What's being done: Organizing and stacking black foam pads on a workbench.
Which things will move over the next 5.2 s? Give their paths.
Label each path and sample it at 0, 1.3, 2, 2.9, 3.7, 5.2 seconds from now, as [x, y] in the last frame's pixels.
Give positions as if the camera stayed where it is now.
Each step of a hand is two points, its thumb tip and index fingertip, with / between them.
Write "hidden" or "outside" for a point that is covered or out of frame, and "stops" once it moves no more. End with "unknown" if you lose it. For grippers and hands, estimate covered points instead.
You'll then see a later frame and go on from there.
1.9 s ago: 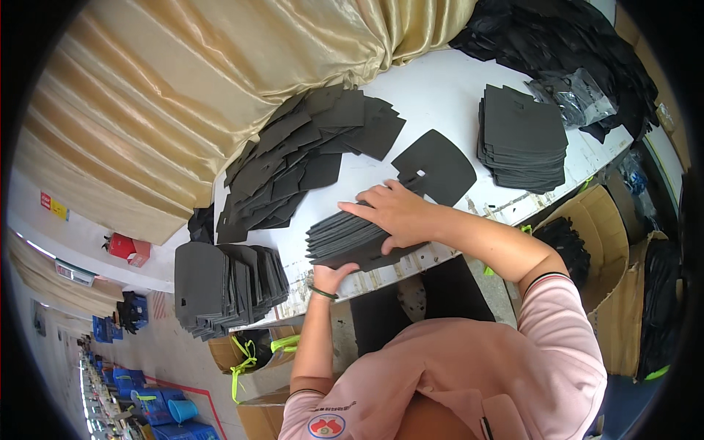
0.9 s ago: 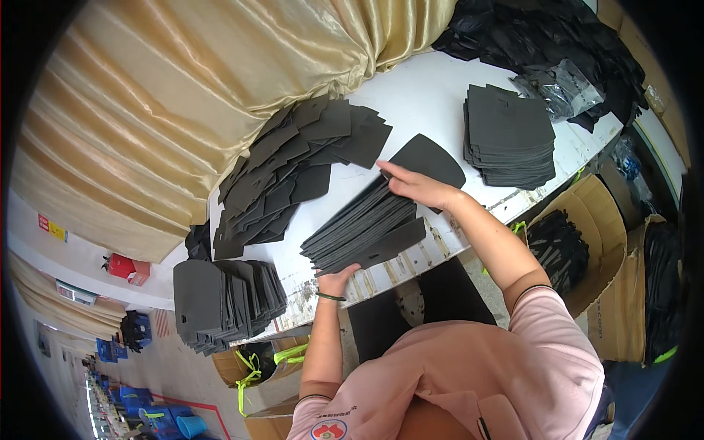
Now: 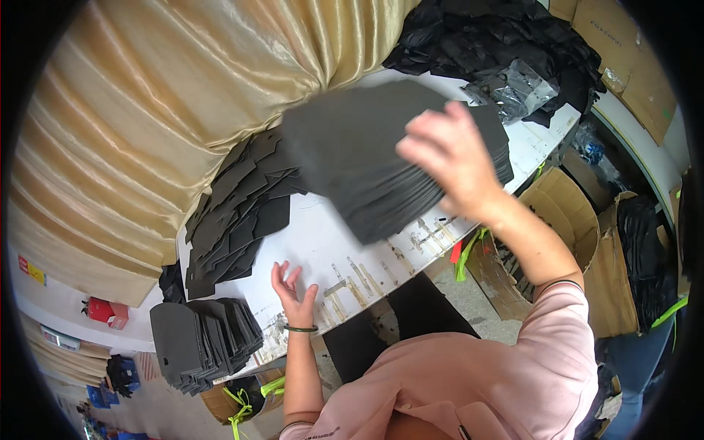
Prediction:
stack of black foam pads: [374, 156] [467, 112] stops
black foam pad with square hole: hidden [384, 201] [377, 206] [390, 206] [401, 168] hidden
bunch of black foam pads: [298, 159] [298, 159] [295, 154] [331, 219] [348, 268] [327, 226]
left hand: [320, 287]/[279, 265] [317, 252]/[319, 248] [276, 164]/[291, 165] [301, 232]/[315, 230] [323, 287]/[329, 280] [293, 260]/[286, 224]
right hand: [438, 175]/[405, 148] [413, 211]/[416, 175] [417, 205]/[420, 200] [409, 216]/[418, 190] [409, 168]/[410, 158] [364, 206]/[372, 184]

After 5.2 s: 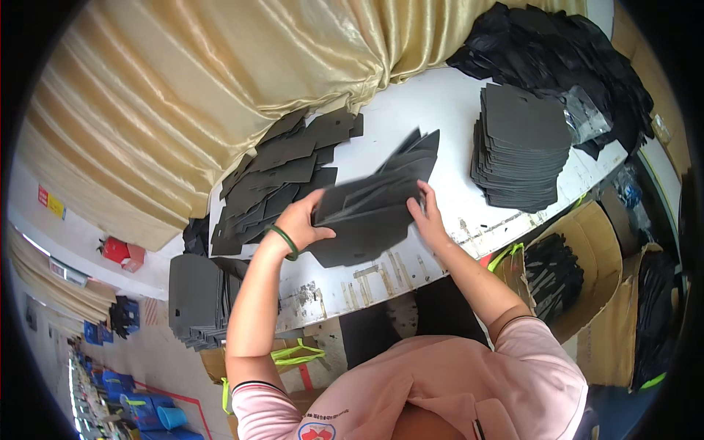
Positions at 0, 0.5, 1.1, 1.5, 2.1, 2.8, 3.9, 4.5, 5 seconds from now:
bunch of black foam pads: [372, 209] [380, 205] [376, 202] [372, 204] [374, 202] [381, 218] [356, 246] [378, 234] [384, 230]
left hand: [331, 237]/[331, 200] [334, 233]/[324, 186] [338, 233]/[322, 178] [335, 233]/[319, 178] [338, 232]/[324, 186] [347, 239]/[324, 176] [289, 279]/[284, 263] [339, 249]/[323, 203] [340, 236]/[343, 216]
right hand: [411, 197]/[421, 177] [423, 160]/[426, 141] [364, 173]/[350, 173] [397, 134]/[398, 123] [414, 134]/[406, 129] [383, 208]/[382, 161] [387, 240]/[361, 214] [413, 226]/[378, 191] [415, 230]/[385, 188]

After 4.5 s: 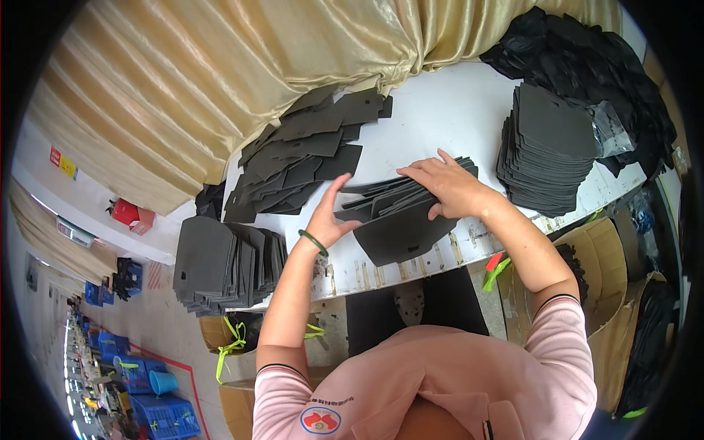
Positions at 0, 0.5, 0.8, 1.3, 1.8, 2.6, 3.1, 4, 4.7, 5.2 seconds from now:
bunch of black foam pads: [405, 212] [408, 211] [408, 209] [405, 206] [387, 191] [406, 182] [392, 185] [395, 195] [399, 220] [398, 232]
left hand: [359, 226]/[348, 177] [362, 213]/[367, 194] [349, 213]/[351, 197] [354, 210]/[351, 186] [342, 228]/[325, 179] [378, 216]/[368, 192] [370, 225]/[358, 198] [375, 224]/[349, 187] [385, 246]/[351, 201] [389, 263]/[372, 230]
right hand: [436, 212]/[406, 172] [438, 215]/[414, 170] [439, 214]/[422, 181] [433, 206]/[414, 169] [418, 190]/[393, 147] [469, 133]/[454, 133] [442, 140]/[431, 137] [402, 150]/[400, 153] [415, 233]/[405, 176] [423, 250]/[406, 204]

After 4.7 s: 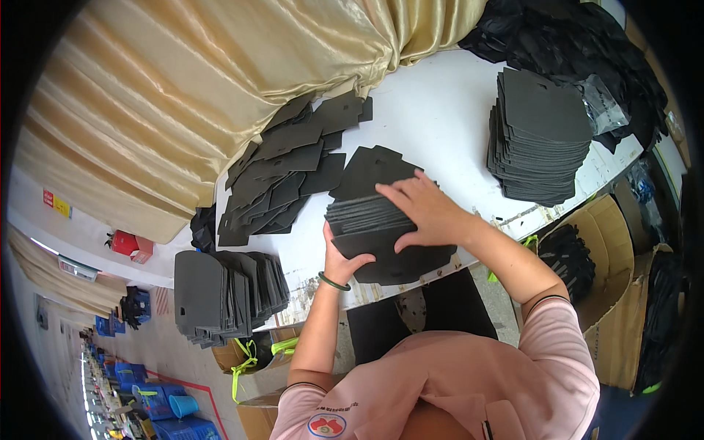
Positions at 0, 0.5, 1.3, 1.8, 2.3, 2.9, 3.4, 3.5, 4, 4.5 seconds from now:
bunch of black foam pads: [387, 233] [386, 245] [553, 100] stops
black foam pad with square hole: [376, 172] [376, 172] [376, 172] [389, 185] [414, 162] [390, 194] [372, 233] [374, 232] [571, 68] [558, 86]
black foam pad with square hole: hidden [364, 211] [364, 211] [374, 221] [334, 233] [336, 266] [360, 245] [362, 246] [569, 71] hidden
left hand: [376, 259]/[336, 216] [383, 275]/[362, 244] [347, 213]/[353, 219] [368, 223]/[367, 219] [346, 254]/[338, 244] [348, 256]/[344, 240] [349, 260]/[340, 241] [348, 258]/[339, 239] [324, 248]/[330, 245] [270, 213]/[288, 213]
right hand: [405, 244]/[387, 188] [414, 263]/[390, 219] [568, 154]/[567, 114] [457, 212]/[463, 194] [463, 162]/[465, 160] [457, 153]/[457, 146] [424, 210]/[432, 193] [418, 224]/[419, 204] [611, 89]/[616, 85] [564, 129]/[568, 117]

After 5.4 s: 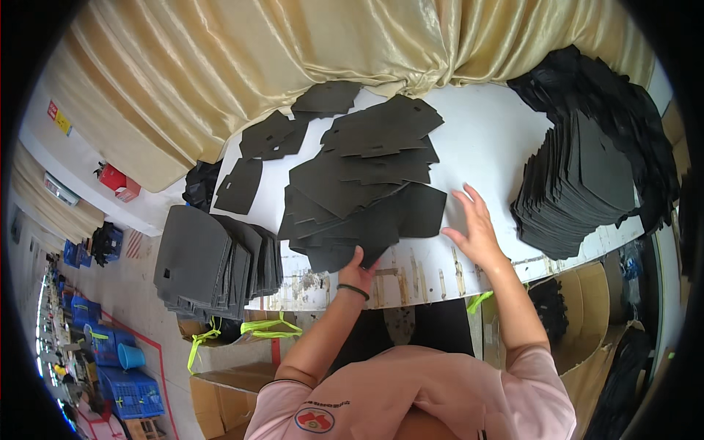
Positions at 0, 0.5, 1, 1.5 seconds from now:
loose pile of black foam pads: [363, 187] [377, 205] stops
left hand: [359, 247]/[359, 241] [373, 307]/[381, 307] [304, 230]/[298, 230] [318, 242]/[309, 230]
right hand: [451, 228]/[459, 195] [439, 220]/[413, 178] [436, 228]/[404, 202] [402, 265]/[381, 240]

